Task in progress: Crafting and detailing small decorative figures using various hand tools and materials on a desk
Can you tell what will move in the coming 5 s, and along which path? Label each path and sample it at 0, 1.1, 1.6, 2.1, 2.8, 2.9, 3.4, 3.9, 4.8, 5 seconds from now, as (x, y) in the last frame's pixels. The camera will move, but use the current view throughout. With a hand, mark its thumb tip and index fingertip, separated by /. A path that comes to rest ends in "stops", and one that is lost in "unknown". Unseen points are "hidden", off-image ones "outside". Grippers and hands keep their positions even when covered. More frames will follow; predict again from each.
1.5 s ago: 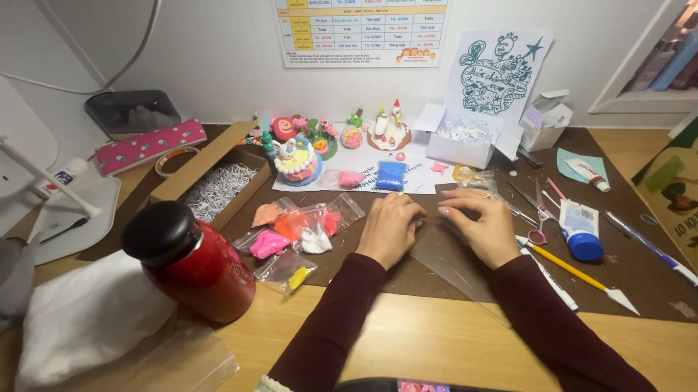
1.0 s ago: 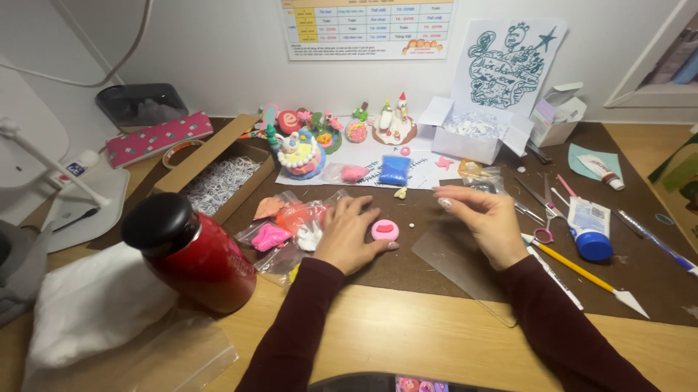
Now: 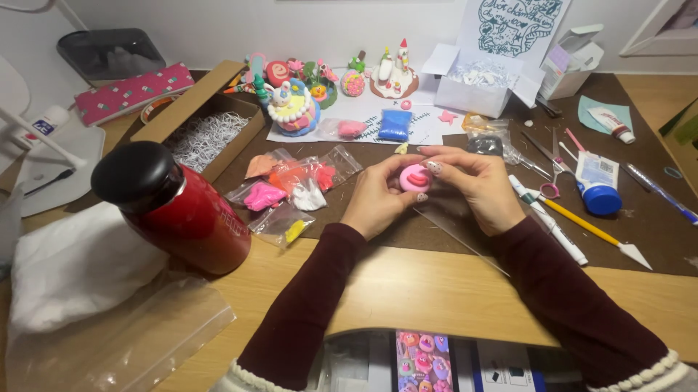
pink clay face with red lips: (414, 179) (418, 180) (417, 179) (420, 174) (381, 152) (386, 155) (402, 168) stops
left hand: (423, 196)/(423, 158) (426, 196)/(429, 160) (426, 194)/(428, 155) (425, 192)/(424, 153) (396, 166)/(385, 132) (398, 172)/(391, 137) (411, 182)/(411, 146) stops
right hand: (427, 169)/(423, 164) (428, 174)/(421, 160) (425, 180)/(416, 161) (465, 152)/(455, 133) (421, 189)/(416, 183) (421, 188)/(417, 184) (423, 160)/(420, 153) (420, 164)/(415, 157) (435, 180)/(412, 162) (434, 182)/(410, 162)

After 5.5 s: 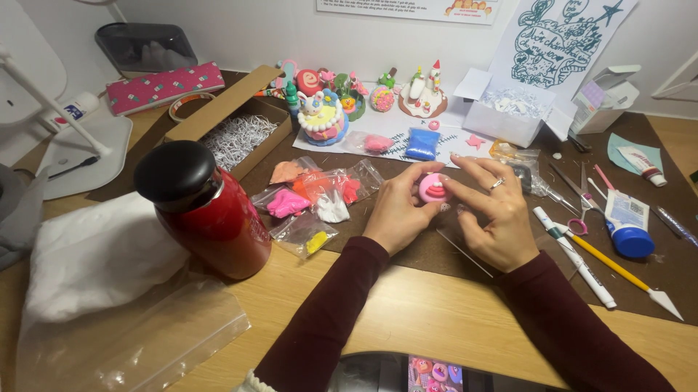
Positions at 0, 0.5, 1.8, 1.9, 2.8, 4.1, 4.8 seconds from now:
pink clay face with red lips: (432, 188) (435, 188) (443, 194) (445, 195) (449, 198) (445, 196) (443, 189)
left hand: (443, 203)/(443, 164) (441, 204)/(440, 164) (449, 210)/(450, 172) (452, 212)/(457, 169) (454, 216)/(459, 179) (445, 183)/(446, 179) (445, 207)/(443, 162)
right hand: (463, 207)/(441, 182) (471, 202)/(457, 166) (461, 197)/(452, 168) (463, 192)/(463, 156) (455, 186)/(446, 174) (464, 183)/(457, 172) (481, 185)/(477, 159)

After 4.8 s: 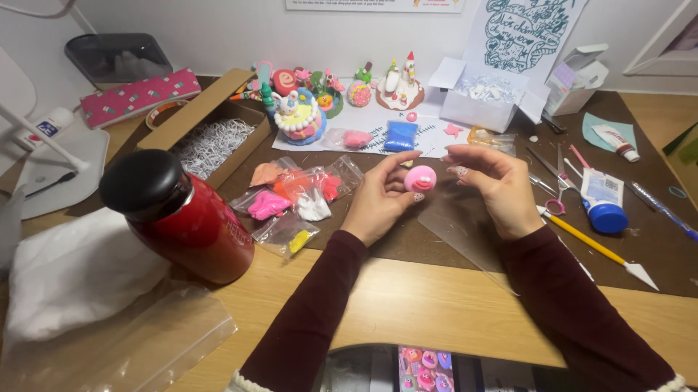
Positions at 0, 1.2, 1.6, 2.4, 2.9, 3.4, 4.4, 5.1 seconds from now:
pink clay face with red lips: (420, 180) (425, 205) stops
small bag of black clay: (496, 148) (496, 148) (496, 148) (492, 159) (485, 161) (472, 159) (419, 164) (425, 174)
small bag of white clay: (312, 205) (312, 205) (318, 204) (345, 172) (326, 194) (323, 180) (311, 162) (311, 162)
left hand: (423, 197)/(418, 153) (423, 208)/(419, 172) (303, 177)/(292, 162) (337, 141)/(352, 138) (334, 174)/(334, 177) (328, 157)/(329, 151) (405, 152)/(409, 140) (428, 175)/(427, 188)
right hand: (456, 173)/(451, 147) (483, 191)/(486, 202) (552, 165)/(540, 164) (515, 131)/(516, 123) (500, 141)/(498, 139) (503, 134)/(500, 131) (436, 161)/(433, 165) (415, 181)/(433, 186)

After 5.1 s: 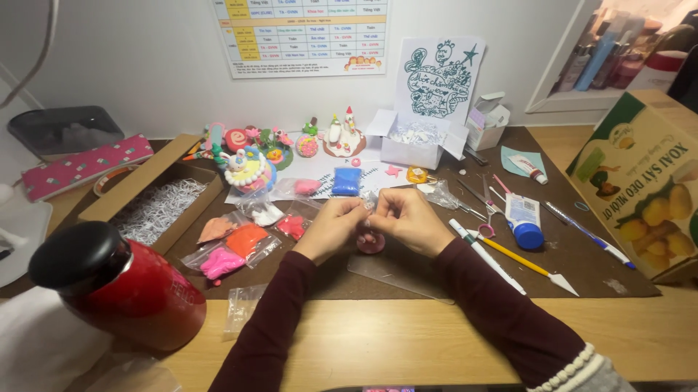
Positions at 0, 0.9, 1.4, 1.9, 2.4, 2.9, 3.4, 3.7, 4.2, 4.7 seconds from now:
small bag of black clay: (369, 213) (366, 213) (372, 195) (360, 193) (363, 194) (366, 196) (366, 198) (367, 198) (356, 191) (355, 187)
left hand: (372, 214)/(372, 226) (370, 194)/(371, 213) (350, 180)/(348, 184) (361, 192)/(351, 182) (358, 189)/(353, 177) (362, 191)/(358, 180) (362, 192)/(356, 182) (362, 192)/(357, 182) (345, 185)/(339, 178) (343, 183)/(338, 180)
right hand: (360, 221)/(376, 224) (369, 207)/(373, 221) (393, 196)/(396, 194) (389, 192)/(381, 185) (391, 196)/(378, 183) (383, 199)/(383, 196) (386, 201)/(383, 203) (388, 201)/(383, 200) (414, 178)/(407, 190) (453, 247)/(454, 249)

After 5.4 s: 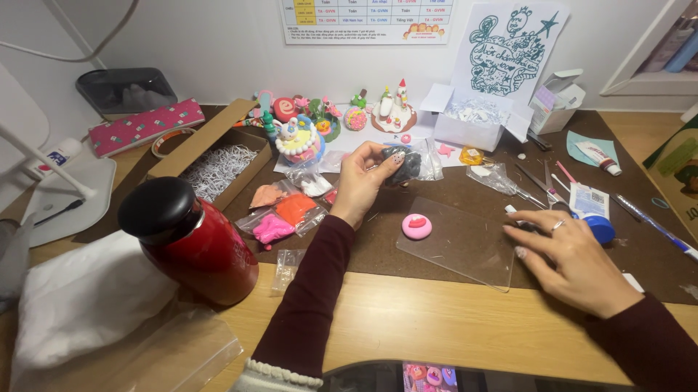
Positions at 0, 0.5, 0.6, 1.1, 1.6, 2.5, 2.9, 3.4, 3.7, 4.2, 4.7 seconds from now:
small bag of black clay: (409, 164) (408, 164) (409, 164) (410, 165) (413, 168) (416, 172) (438, 184) (444, 194) (446, 195) (445, 196) (362, 176)
left hand: (400, 158)/(395, 154) (399, 158)/(394, 152) (400, 158)/(394, 153) (400, 157)/(393, 150) (401, 159)/(394, 152) (403, 163)/(396, 155) (429, 182)/(424, 167) (438, 190)/(434, 176) (439, 190)/(435, 176) (439, 192)/(435, 177) (359, 172)/(346, 165)
right hand: (522, 253)/(503, 233) (498, 243)/(483, 219) (495, 237)/(495, 224) (468, 205)/(463, 220) (456, 204)/(458, 208) (464, 193)/(453, 192) (466, 188)/(461, 182) (460, 200)/(458, 196) (460, 201)/(460, 204) (459, 204)/(459, 207) (487, 174)/(474, 181)

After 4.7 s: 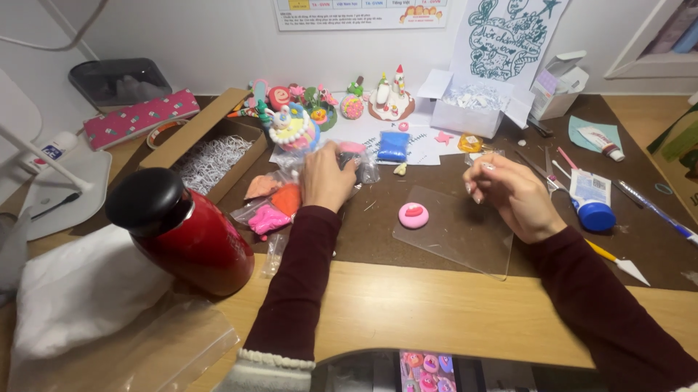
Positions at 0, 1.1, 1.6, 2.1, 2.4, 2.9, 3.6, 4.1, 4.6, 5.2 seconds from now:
pink clay face with red lips: (412, 215) (412, 215) (412, 215) (412, 215) (412, 215) (412, 215) (412, 215) (412, 215) (395, 220) hidden
clear acrylic plate: (455, 231) (455, 231) (455, 231) (455, 231) (455, 231) (455, 231) (455, 231) (455, 231) (433, 222) (445, 214)
left hand: (355, 163)/(342, 156) (455, 166)/(460, 151) (461, 171)/(468, 165) (461, 182)/(462, 177) (461, 187)/(459, 186) (451, 164)/(460, 167) (448, 167)/(460, 175) (424, 162)/(421, 158) (398, 147)/(406, 158) (454, 199)/(441, 208)
right hand: (485, 163)/(472, 171) (491, 140)/(451, 145) (472, 157)/(427, 141) (463, 162)/(423, 144) (459, 173)/(435, 146) (466, 164)/(436, 139) (460, 165)/(446, 132) (474, 217)/(471, 182) (451, 249)/(462, 189) (492, 196)/(493, 228)

